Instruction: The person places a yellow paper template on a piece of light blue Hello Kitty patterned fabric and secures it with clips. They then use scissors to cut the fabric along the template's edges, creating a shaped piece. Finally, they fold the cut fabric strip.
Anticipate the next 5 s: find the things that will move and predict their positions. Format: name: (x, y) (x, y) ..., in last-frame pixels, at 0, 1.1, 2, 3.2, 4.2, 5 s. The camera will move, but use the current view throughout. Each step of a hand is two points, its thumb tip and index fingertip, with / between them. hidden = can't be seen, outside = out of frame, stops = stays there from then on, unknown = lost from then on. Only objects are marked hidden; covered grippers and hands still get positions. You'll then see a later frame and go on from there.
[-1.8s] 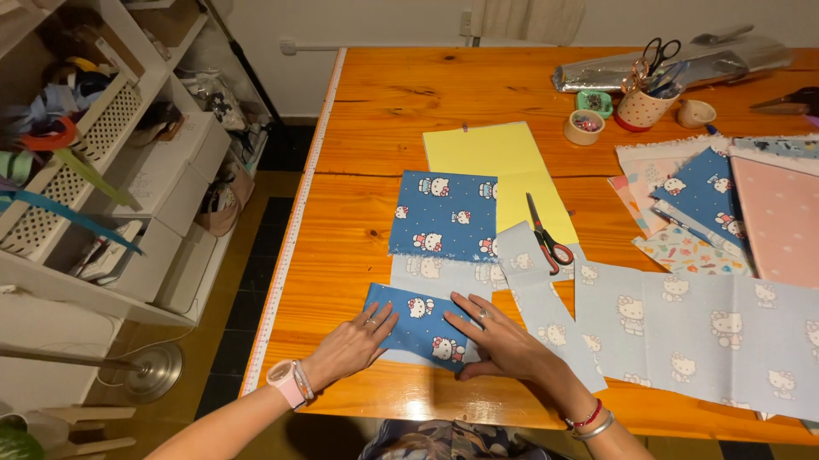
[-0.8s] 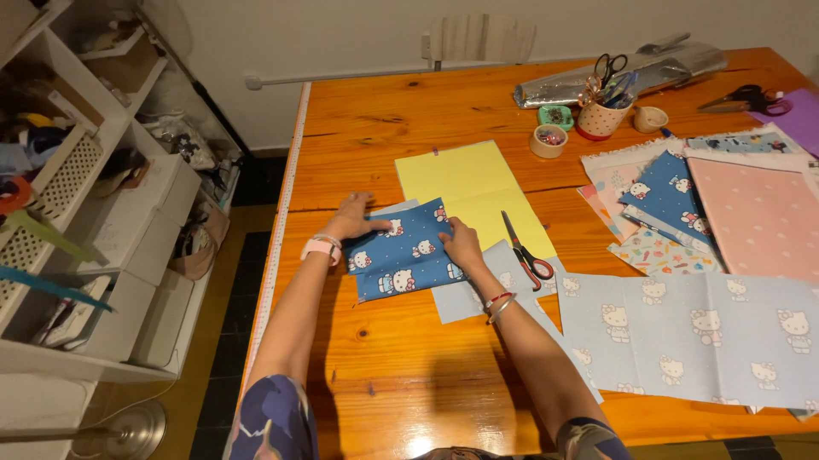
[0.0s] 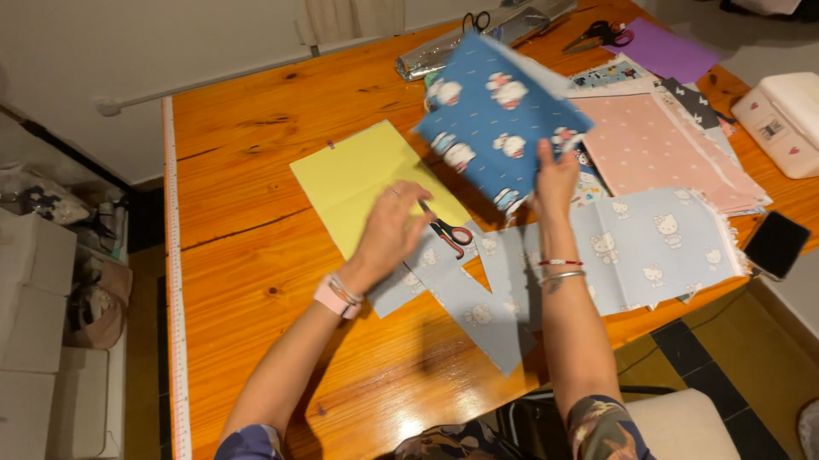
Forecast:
yellow paper template clipped to fabric: (361, 192) (361, 192) (361, 192) (378, 208) (341, 300) (319, 288)
red and black scissors: (443, 227) (443, 227) (443, 227) (443, 277) (467, 240) (461, 228)
large blue Hello Kitty fabric: (621, 253) (630, 248) (570, 278) (604, 153) stops
folded blue Hello Kitty fabric piece: (514, 105) (567, 113) stops
frayed blue Hello Kitty fabric piece: (476, 164) (559, 130) stops
left hand: (434, 216)/(431, 197) (559, 173)/(547, 177) (556, 238)/(546, 227) (397, 252)/(374, 226) (394, 253)/(371, 224) (387, 214)/(361, 204)
right hand: (543, 138)/(547, 133) (652, 247)/(709, 237) (583, 257)/(594, 234) (441, 294)/(444, 307) (472, 257)/(474, 251) (446, 251)/(467, 227)

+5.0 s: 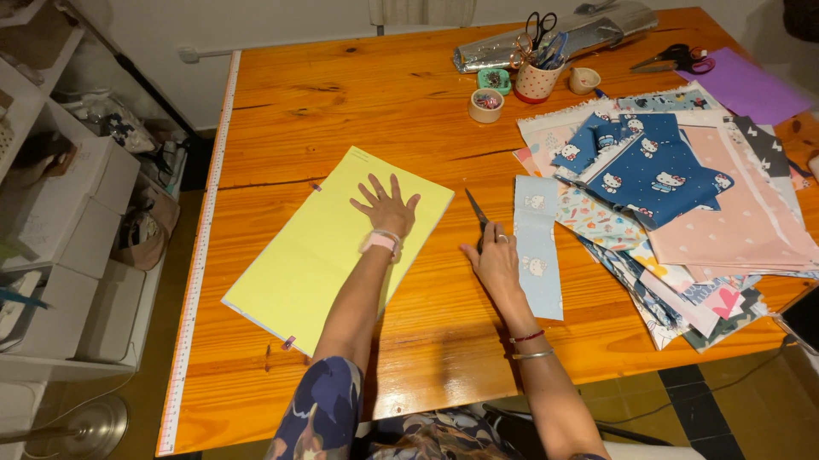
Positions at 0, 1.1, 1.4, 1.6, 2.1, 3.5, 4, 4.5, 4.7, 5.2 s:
yellow paper template clipped to fabric: (335, 249) (344, 170) stops
Hello Kitty fabric strip: (537, 247) (394, 284) (382, 282) (397, 273) (398, 271) (404, 254) (401, 247) (389, 259) (390, 259) (365, 261)
left hand: (415, 194)/(393, 179) (373, 279)/(356, 271) (320, 293)/(310, 282) (313, 287)/(303, 269) (385, 290)/(394, 270) (385, 258)/(378, 260) (381, 259)/(376, 258) (326, 286)/(339, 279) (328, 280)/(328, 281) (319, 273)/(318, 276)
right hand: (463, 241)/(490, 223) (442, 287)/(432, 264) (454, 265)/(456, 256) (477, 255)/(478, 240) (400, 295)/(396, 270) (410, 251)/(422, 256) (388, 271)/(383, 266) (400, 284)/(373, 272) (390, 276)/(371, 266) (361, 260)/(373, 258)

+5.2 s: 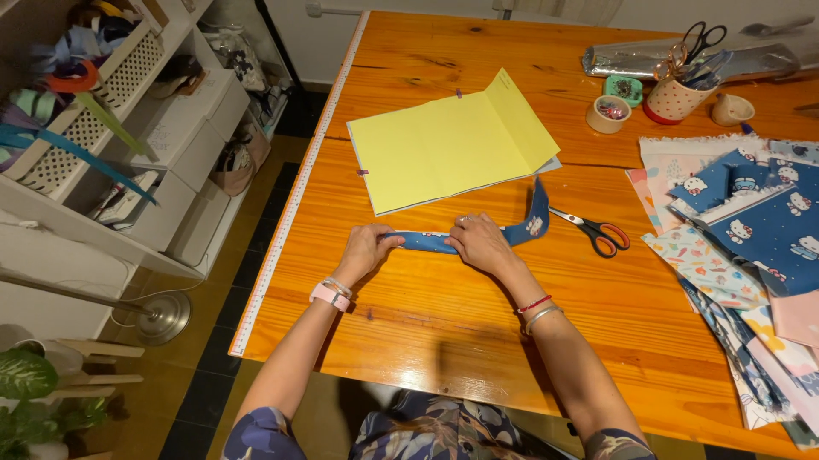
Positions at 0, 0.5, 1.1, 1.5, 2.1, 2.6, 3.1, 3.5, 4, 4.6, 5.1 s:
Hello Kitty fabric strip: (450, 241) (473, 247) (470, 249) (469, 249) (472, 248) (471, 250) (474, 249) (495, 255) (493, 255) (490, 253) (484, 251)
left hand: (401, 241)/(398, 243) (399, 244)/(390, 246) (395, 241)/(387, 245) (393, 236)/(388, 235) (426, 279)/(405, 248) (458, 292)/(437, 248) (470, 290)/(447, 251) (488, 302)/(475, 259) (490, 296)/(475, 260) (519, 308)/(506, 257) (543, 308)/(525, 271)
right hand: (444, 239)/(455, 241) (458, 241)/(473, 246) (461, 242)/(473, 246) (461, 241)/(471, 245) (461, 242)/(472, 245) (462, 242)/(473, 246) (466, 244)/(474, 244) (525, 255)/(530, 255) (525, 256)/(531, 257) (559, 257)/(564, 261) (555, 256)/(561, 260)

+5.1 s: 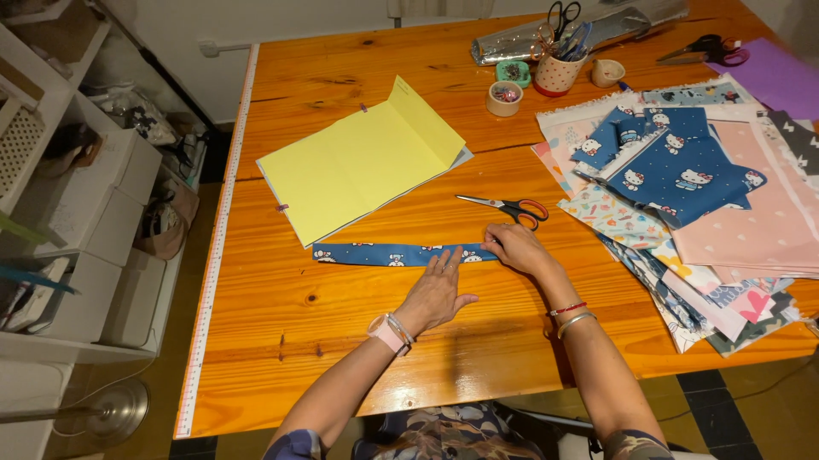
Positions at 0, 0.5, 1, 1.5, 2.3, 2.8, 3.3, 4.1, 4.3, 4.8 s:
Hello Kitty fabric strip: (416, 256) (422, 258) (419, 258) (419, 258) (433, 257) (433, 258) (425, 259) (425, 254) stops
left hand: (480, 296)/(460, 265) (504, 302)/(480, 255) (508, 293)/(488, 253) (484, 291)/(470, 256) (393, 309)/(365, 267) (378, 286)/(348, 255) (422, 274)/(419, 275) (418, 261)/(407, 254) (427, 271)/(433, 269) (449, 290)/(444, 262)
right hand: (483, 244)/(490, 245) (517, 244)/(520, 246) (518, 242)/(514, 231) (496, 280)/(488, 257) (501, 283)/(506, 256) (504, 272)/(522, 247) (448, 274)/(449, 275) (440, 259)/(448, 260) (439, 260)/(446, 259) (494, 257)/(497, 258)

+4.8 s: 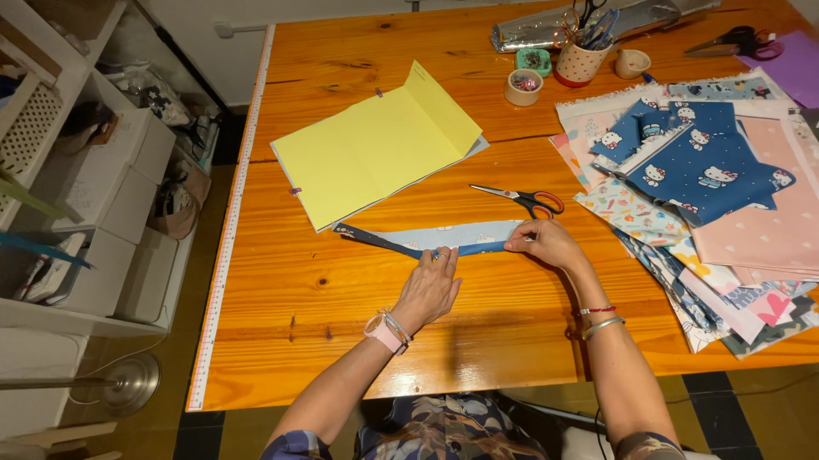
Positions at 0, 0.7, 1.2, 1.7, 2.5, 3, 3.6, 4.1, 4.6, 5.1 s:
Hello Kitty fabric strip: (438, 239) (439, 240) (437, 238) (437, 239) (451, 237) stops
left hand: (459, 279)/(455, 251) (492, 294)/(481, 247) (501, 294)/(490, 244) (499, 295)/(492, 242) (423, 249)/(421, 251) (409, 250)/(399, 257) (393, 251)/(380, 256) (380, 249)/(365, 257) (367, 249)/(342, 247) (349, 250)/(365, 250)
right hand: (505, 248)/(508, 249) (520, 246)/(528, 246) (491, 265)/(487, 253) (515, 262)/(519, 247) (466, 282)/(461, 252) (443, 281)/(444, 252) (412, 292)/(415, 252) (402, 285)/(402, 253) (398, 278)/(397, 251) (397, 270)/(391, 251)

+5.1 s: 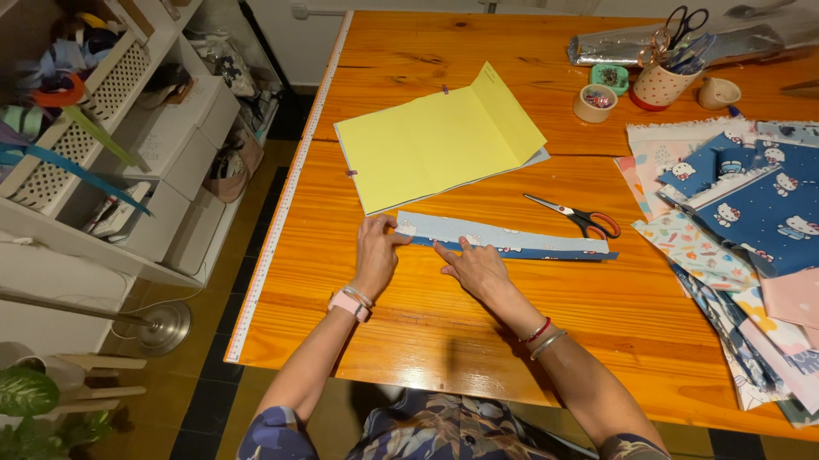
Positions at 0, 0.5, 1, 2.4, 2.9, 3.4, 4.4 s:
Hello Kitty fabric strip: (503, 239) (506, 246) (528, 244) (485, 261) stops
left hand: (395, 238)/(411, 240) (413, 260)/(411, 237) (480, 239)/(480, 205) (481, 272)/(488, 255) (486, 257)/(478, 263) (482, 259)/(471, 258) (479, 258)/(471, 256)
right hand: (440, 265)/(436, 246) (471, 268)/(451, 248) (527, 245)/(513, 235) (490, 281)/(494, 259) (495, 265)/(497, 269) (498, 265)/(500, 269) (506, 261)/(503, 265)

